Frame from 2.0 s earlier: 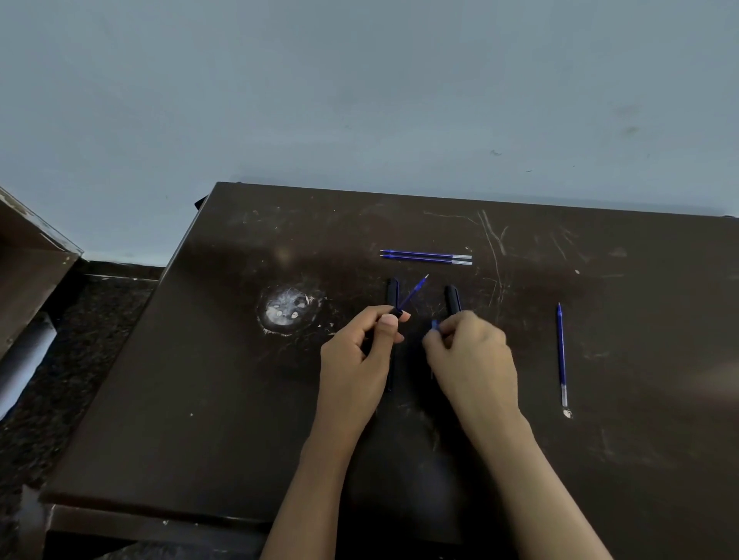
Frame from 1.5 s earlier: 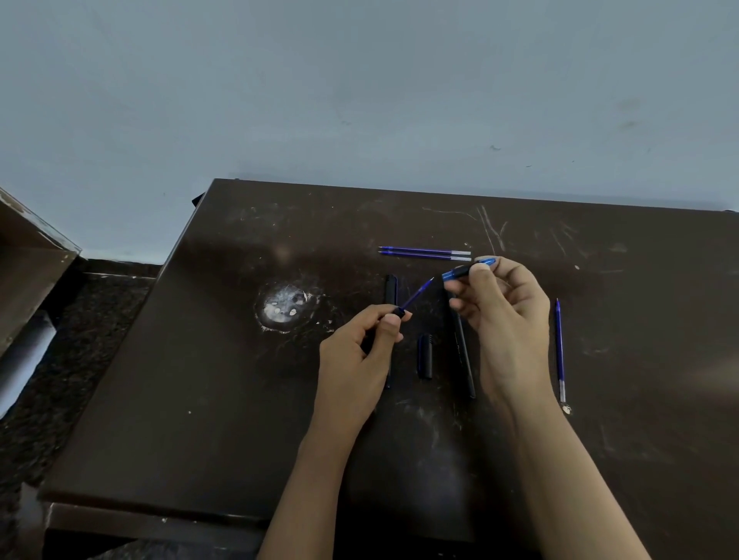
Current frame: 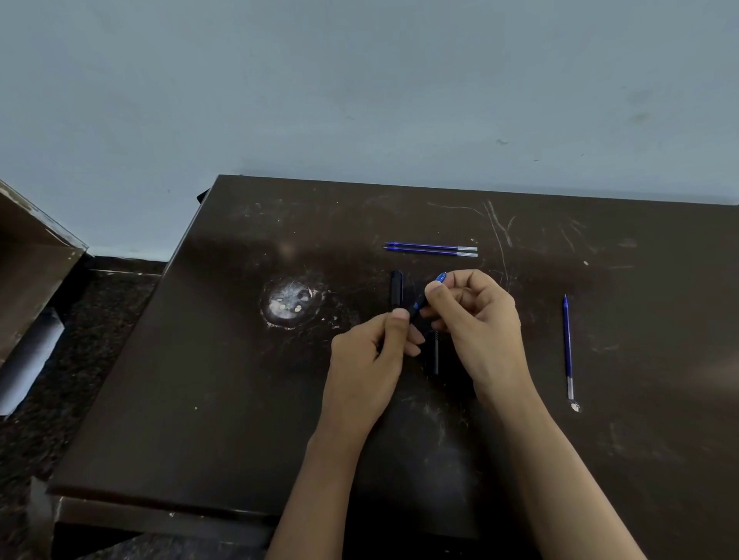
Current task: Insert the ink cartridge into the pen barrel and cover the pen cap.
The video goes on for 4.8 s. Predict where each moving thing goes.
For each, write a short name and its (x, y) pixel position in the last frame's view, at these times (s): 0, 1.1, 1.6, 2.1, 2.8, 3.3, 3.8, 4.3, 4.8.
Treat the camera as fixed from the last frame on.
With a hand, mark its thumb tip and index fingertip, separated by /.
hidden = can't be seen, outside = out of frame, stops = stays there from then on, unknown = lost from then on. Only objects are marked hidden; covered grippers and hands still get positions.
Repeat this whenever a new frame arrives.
black pen barrel: (387, 338) (392, 335) (389, 338) (393, 339) (372, 333) (383, 337) (387, 339) (390, 341) (428, 334)
black pen grip with blue tip: (430, 291) (436, 287) (436, 288) (430, 291) (405, 285) (429, 296) (430, 300) hidden hidden
black pen cap with blue clip: (431, 354) (431, 354) (431, 354) (431, 354) (453, 308) (468, 277) (450, 283) (431, 289) (441, 289)
left hand: (402, 306)/(423, 333) (422, 318)/(419, 319) (409, 312)/(431, 324) (415, 316)/(435, 333) (387, 307)/(405, 306) (406, 313)/(421, 310) (412, 316)/(429, 311) (406, 318)/(412, 312) (426, 321)/(438, 319)
right hand: (432, 284)/(431, 287) (437, 281)/(438, 285) (438, 282)/(437, 285) (428, 286)/(420, 285) (413, 333)/(432, 313) (484, 266)/(486, 256) (457, 271)/(460, 259) (414, 295)/(434, 271) (430, 301)/(445, 257)

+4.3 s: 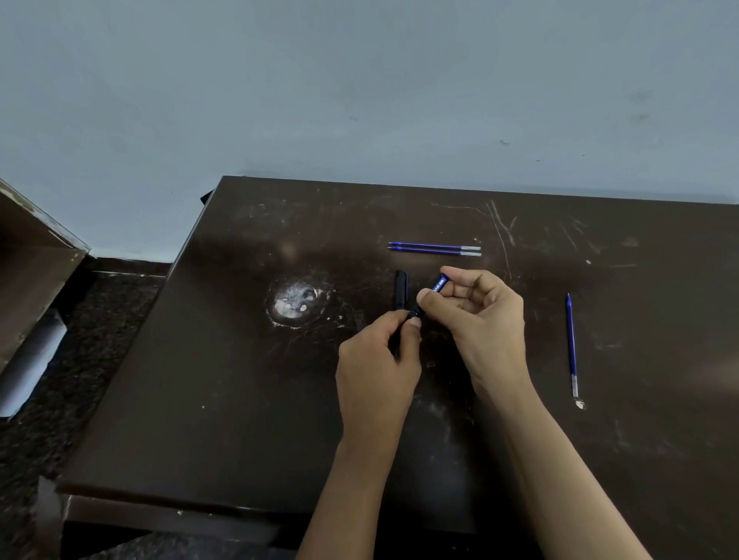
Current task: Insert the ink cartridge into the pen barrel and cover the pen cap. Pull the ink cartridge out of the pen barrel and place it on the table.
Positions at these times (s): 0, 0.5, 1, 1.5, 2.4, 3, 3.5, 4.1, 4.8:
black pen barrel: (396, 339) (434, 333) (453, 364) (454, 366) hidden hidden hidden hidden hidden
black pen cap with blue clip: (436, 288) (446, 288) (447, 303) (451, 301) hidden hidden hidden hidden hidden
black pen barrel: hidden hidden hidden (398, 333) (409, 335) (394, 332) (386, 335) (360, 326) (381, 335)
black pen cap with blue clip: (401, 286) (401, 286) (401, 286) (401, 288) (423, 291) (418, 277) (423, 287) (427, 297) hidden
black pen grip with blue tip: hidden hidden hidden hidden hidden hidden hidden (371, 287) (415, 293)
left hand: (412, 317)/(417, 311) (432, 320)/(443, 318) (392, 313)/(404, 315) (407, 321)/(398, 322) (415, 343)/(409, 327) (408, 307)/(429, 316) (410, 306)/(429, 328) (370, 303)/(393, 313) (405, 312)/(413, 309)
right hand: (420, 294)/(439, 270) (435, 300)/(449, 257) (448, 309)/(451, 301) (450, 322)/(458, 307) (422, 296)/(437, 277) (408, 297)/(399, 299) (406, 289)/(403, 314) (419, 303)/(427, 291) (410, 288)/(415, 291)

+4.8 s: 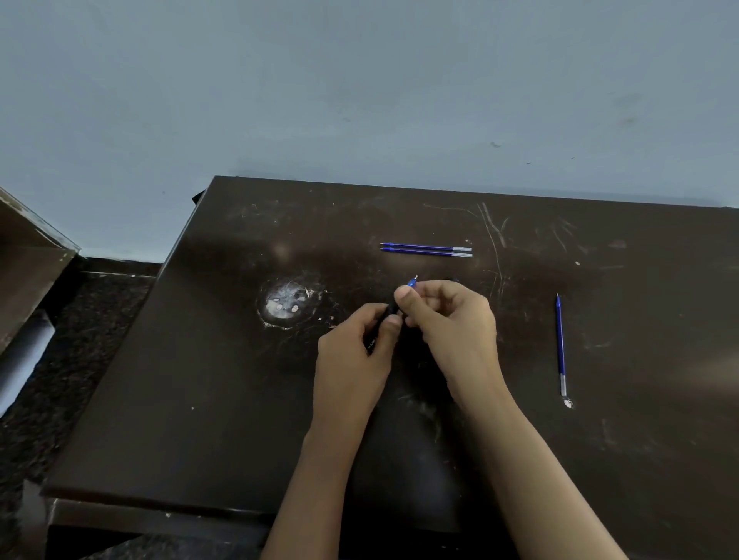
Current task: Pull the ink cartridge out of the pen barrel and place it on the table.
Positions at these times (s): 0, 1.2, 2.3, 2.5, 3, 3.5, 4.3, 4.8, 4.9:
black pen grip with blue tip: (405, 293) (412, 295) (421, 296) (433, 288) (428, 306) (430, 312) (434, 322) stops
blue ink cartridge: hidden hidden hidden (413, 313) (394, 290) (405, 284) (402, 238) stops
left hand: (396, 312)/(403, 310) (392, 308)/(416, 336) (402, 311)/(426, 316) (400, 313)/(424, 321) (376, 306)/(401, 311) (392, 303)/(415, 308) (384, 302)/(409, 307) (380, 303)/(405, 305) (381, 305)/(403, 303)
right hand: (400, 288)/(405, 291) (417, 297)/(404, 280) (409, 295)/(403, 282) (433, 289)/(421, 263) (427, 307)/(429, 283) (397, 292)/(395, 294) (414, 231)/(404, 235) stops

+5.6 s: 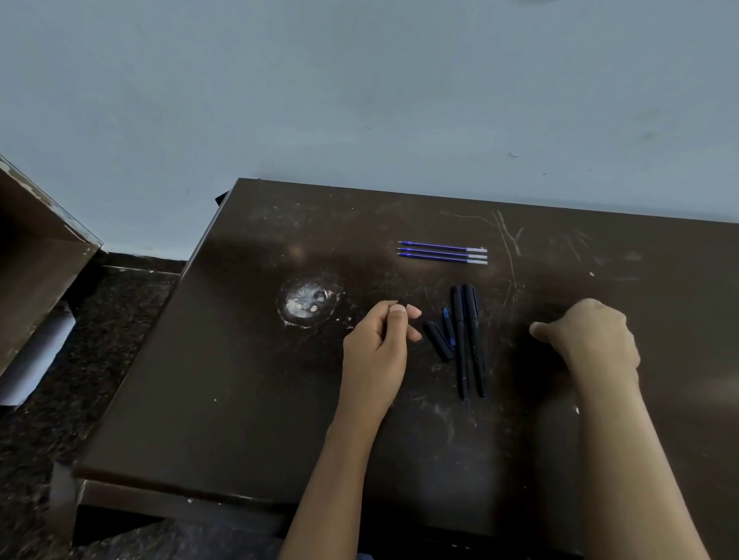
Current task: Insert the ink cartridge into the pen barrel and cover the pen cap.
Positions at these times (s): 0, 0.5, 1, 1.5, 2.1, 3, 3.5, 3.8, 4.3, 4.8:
black pen barrel: (386, 327) (389, 326) (397, 329) (396, 329) (405, 332) (408, 335) (389, 325) (389, 327) (392, 329) (395, 332)
black pen grip with blue tip: (448, 326) (448, 326) (448, 326) (448, 326) (448, 326) hidden hidden hidden (492, 267) (481, 264)
blue ink cartridge: hidden hidden (717, 377) (657, 357) (538, 290) (483, 295) (435, 282) (432, 281) (443, 287) (451, 294)
left hand: (396, 304)/(420, 310) (402, 303)/(422, 306) (413, 305)/(432, 309) (413, 305)/(433, 309) (421, 314)/(440, 317) (432, 322)/(451, 315) (406, 306)/(426, 306) (405, 307)/(426, 306) (412, 311)/(434, 307) (418, 315)/(440, 310)
right hand: (537, 332)/(574, 333) (716, 358)/outside (708, 408)/(736, 379) (668, 369)/(656, 358) (519, 285)/(514, 281) (458, 305)/(448, 296) (440, 323)/(443, 309) (443, 319)/(440, 305) (478, 276)/(472, 273) (470, 271)/(464, 267)

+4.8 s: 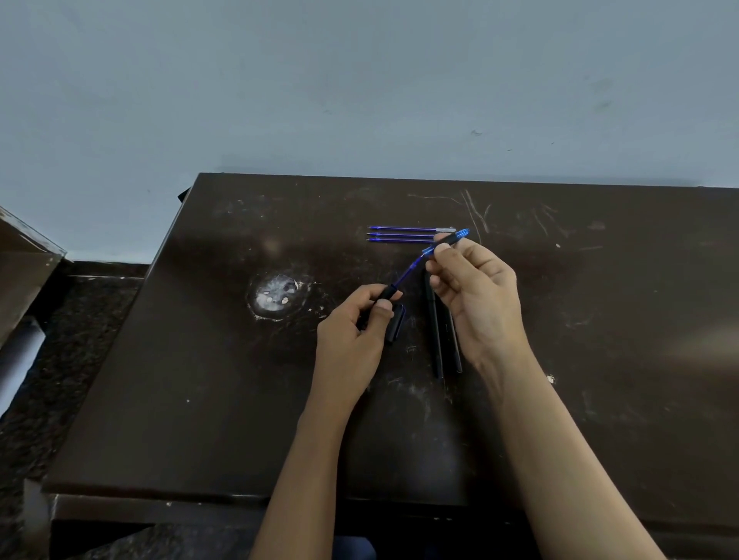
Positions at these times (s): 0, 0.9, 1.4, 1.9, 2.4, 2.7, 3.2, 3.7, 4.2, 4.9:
black pen barrel: (365, 316) (363, 315) (359, 318) (365, 315) (363, 317) (363, 315) (362, 318) (365, 318) (365, 319) (336, 310)
black pen grip with blue tip: (446, 242) (405, 270) (404, 273) (402, 271) (404, 269) (405, 269) (406, 269) (404, 268) (406, 271) (362, 258)
left hand: (387, 298)/(407, 291) (380, 291)/(391, 301) (379, 294)/(388, 297) (391, 298)/(384, 290) (373, 288)/(391, 301) (384, 290)/(392, 299) (384, 295)/(391, 298) (387, 293)/(400, 300) (387, 294)/(407, 306) (351, 284)/(360, 287)
right hand: (434, 250)/(428, 247) (400, 280)/(392, 271) (396, 280)/(392, 277) (392, 280)/(390, 280) (395, 279)/(394, 281) (395, 277)/(395, 280) (397, 277)/(397, 283) (393, 276)/(397, 285) (405, 276)/(392, 263) (377, 302)/(398, 285)

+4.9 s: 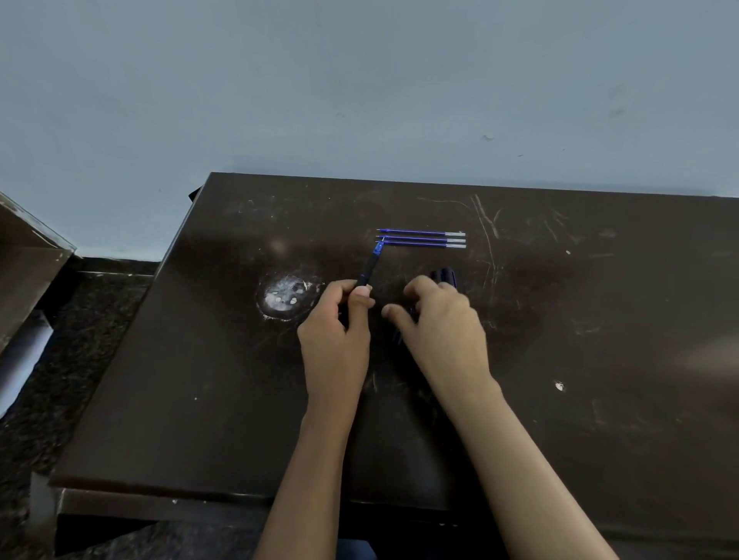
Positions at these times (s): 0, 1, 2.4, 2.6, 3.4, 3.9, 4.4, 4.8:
black pen barrel: (446, 347) (446, 347) (446, 347) (445, 344) (436, 346) (405, 346) stops
black pen cap with blue clip: (436, 277) (436, 277) (436, 277) (440, 287) (432, 285) (403, 287) stops
black pen barrel: (345, 312) (374, 322) (402, 327) (408, 328) (417, 328) (390, 326) stops
black pen cap with blue clip: hidden (458, 255) (412, 290) (422, 287) (418, 285) (391, 286) stops
black pen grip with blue tip: (373, 260) (419, 283) hidden hidden hidden hidden hidden hidden
black capped pen: (449, 277) (449, 277) (458, 326) (453, 327) (443, 324) (417, 326) stops
left hand: (361, 286)/(370, 289) (396, 300)/(407, 295) (411, 315)/(405, 297) (414, 317)/(412, 294) (426, 323)/(416, 288) (391, 323)/(387, 287) (403, 327)/(389, 294) (404, 325)/(391, 294)
right hand: (386, 304)/(407, 288) (457, 253)/(466, 239) (451, 299)/(459, 278) (442, 305)/(453, 278) (433, 312)/(445, 281) (407, 311)/(419, 278) stops

